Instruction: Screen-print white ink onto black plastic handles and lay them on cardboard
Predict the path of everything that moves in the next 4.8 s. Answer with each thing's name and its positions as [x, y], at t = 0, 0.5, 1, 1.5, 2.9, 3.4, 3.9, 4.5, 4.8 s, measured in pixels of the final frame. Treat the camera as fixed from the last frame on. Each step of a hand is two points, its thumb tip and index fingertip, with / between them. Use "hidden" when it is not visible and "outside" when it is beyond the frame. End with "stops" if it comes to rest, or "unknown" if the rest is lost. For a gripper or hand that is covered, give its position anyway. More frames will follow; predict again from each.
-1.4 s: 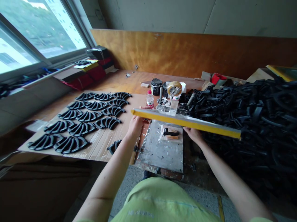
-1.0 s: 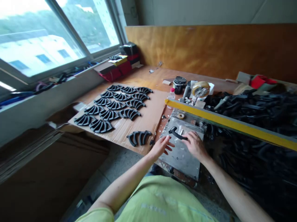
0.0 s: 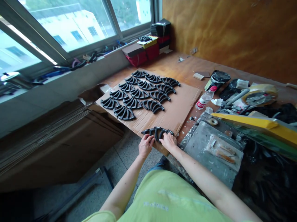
screen-printing frame with green mesh: [258, 126] [258, 126] [258, 126] [258, 126] [237, 131] [208, 158] [253, 149] [270, 147] [275, 151]
bunch of black plastic handles: [160, 133] [159, 132] [154, 122] [148, 114] [153, 120] stops
curved black plastic handle: [148, 133] [147, 131] [143, 119] [139, 110] [145, 117] stops
left hand: [153, 139]/[153, 137] [155, 136]/[154, 134] [152, 128]/[150, 125] [143, 119]/[141, 114] [240, 115]/[239, 120] [206, 148]/[199, 138] [236, 120]/[232, 122] [237, 116]/[233, 115] [238, 119]/[234, 118]
right hand: [160, 139]/[164, 137] [161, 139]/[164, 138] [152, 133]/[155, 128] [144, 126]/[146, 121] [231, 158]/[224, 150] [258, 139]/[269, 126] [235, 158]/[233, 152] [225, 149]/[224, 141] [232, 153]/[229, 145]

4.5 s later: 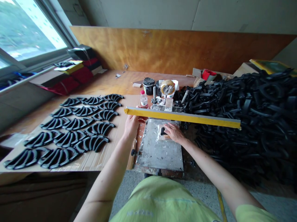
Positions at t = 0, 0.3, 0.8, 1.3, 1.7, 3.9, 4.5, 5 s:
screen-printing frame with green mesh: [177, 117] [177, 118] [166, 146] [165, 144] [165, 144] [170, 135] [165, 145] [165, 145]
small wooden squeegee: [169, 104] [169, 104] [168, 112] [164, 128] [164, 133] [168, 107] [165, 129] [165, 133]
curved black plastic handle: [165, 131] [165, 132] hidden hidden hidden hidden [132, 141] [132, 141]
left hand: [139, 108]/[144, 108] [140, 110]/[145, 110] [147, 139]/[145, 133] [147, 140]/[146, 136] [147, 140]/[145, 136] [138, 124]/[145, 125] [146, 141]/[145, 136] [146, 140]/[144, 135]
right hand: [166, 131]/[163, 126] [170, 131]/[167, 127] [170, 117]/[168, 111] [169, 129]/[166, 130] [168, 134]/[165, 135] [188, 121]/[189, 118] [167, 129]/[166, 131] [166, 133]/[164, 132]

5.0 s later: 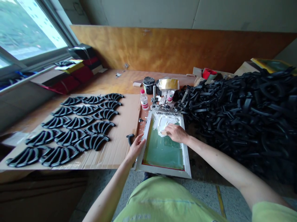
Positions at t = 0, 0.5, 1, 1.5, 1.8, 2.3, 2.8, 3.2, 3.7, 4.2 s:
screen-printing frame with green mesh: [164, 144] [175, 118] [177, 115] [177, 115] [177, 115] [177, 115] [169, 137] [164, 144] [164, 144] [168, 139]
small wooden squeegee: [165, 132] [169, 103] [169, 103] [169, 103] [169, 103] [169, 103] [169, 103] [166, 117] [163, 130] [167, 104]
curved black plastic handle: hidden [169, 131] [156, 139] [146, 138] [124, 139] [128, 141] [127, 141] [127, 141] [127, 141] hidden
curved black plastic handle: hidden hidden hidden [199, 136] [195, 139] [165, 131] hidden hidden hidden hidden
left hand: [146, 139]/[144, 135] [136, 110]/[143, 109] [151, 143]/[152, 146] [149, 141]/[146, 144] [127, 141]/[126, 145] [129, 134]/[129, 139] [138, 124]/[145, 125] [145, 141]/[143, 136] [145, 141]/[143, 137] [139, 128]/[143, 127]

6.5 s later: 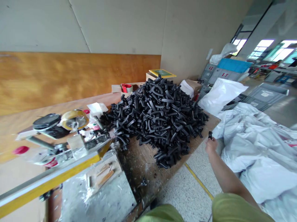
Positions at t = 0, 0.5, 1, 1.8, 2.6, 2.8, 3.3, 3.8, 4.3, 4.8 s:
screen-printing frame with green mesh: [53, 170] [53, 170] [53, 170] [53, 170] [53, 170] [53, 170] [53, 170] [64, 214] [70, 165] [70, 165]
small wooden squeegee: [76, 143] [76, 143] [76, 143] [76, 143] [76, 143] [83, 165] [67, 196] [38, 164] stops
curved black plastic handle: hidden hidden [163, 113] [91, 181] hidden hidden hidden hidden [64, 205] outside

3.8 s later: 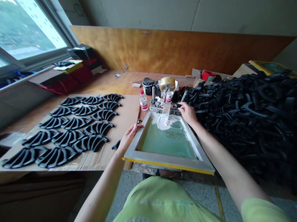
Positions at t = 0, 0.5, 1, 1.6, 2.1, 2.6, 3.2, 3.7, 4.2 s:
screen-printing frame with green mesh: [167, 139] [168, 115] [168, 115] [172, 114] [163, 144] [163, 145] [166, 139] [181, 114] [181, 114]
small wooden squeegee: [167, 108] [167, 108] [167, 108] [167, 108] [166, 114] [164, 132] [167, 104] stops
curved black plastic handle: hidden [159, 134] [114, 154] [114, 152] [114, 151] [114, 151] [114, 151] [114, 151] [111, 153]
curved black plastic handle: hidden hidden [202, 131] [164, 132] hidden hidden hidden [165, 133] [107, 161]
left hand: [139, 126]/[143, 126] [155, 136]/[159, 140] [116, 152]/[120, 159] [133, 107]/[143, 109] [144, 142]/[141, 136] [144, 142]/[142, 138] [137, 128]/[143, 128] [147, 129]/[151, 130] [107, 158]/[115, 163]
right hand: [179, 111]/[178, 106] [162, 141]/[162, 139] [203, 135]/[199, 134] [167, 135]/[163, 133] [169, 117]/[168, 111] [166, 134]/[165, 135] [177, 111]/[176, 106] [167, 136]/[167, 134] [127, 147]/[129, 145]

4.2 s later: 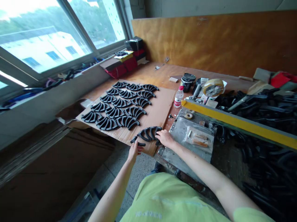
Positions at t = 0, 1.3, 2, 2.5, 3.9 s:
curved black plastic handle: [158, 133] [153, 126] [171, 94] stops
curved black plastic handle: [152, 133] [149, 127] [167, 93] stops
curved black plastic handle: [147, 134] [144, 128] [163, 92] stops
curved black plastic handle: [142, 136] [139, 130] [160, 93] stops
curved black plastic handle: [137, 142] [135, 134] [157, 94] stops
left hand: [138, 140]/[143, 146] [143, 135]/[145, 135] [158, 107]/[159, 104] [152, 122]/[154, 121] [171, 129]/[169, 128]
right hand: [155, 137]/[156, 135] [145, 134]/[144, 136] [160, 97]/[163, 95] [154, 98]/[155, 96] [214, 146]/[211, 142]

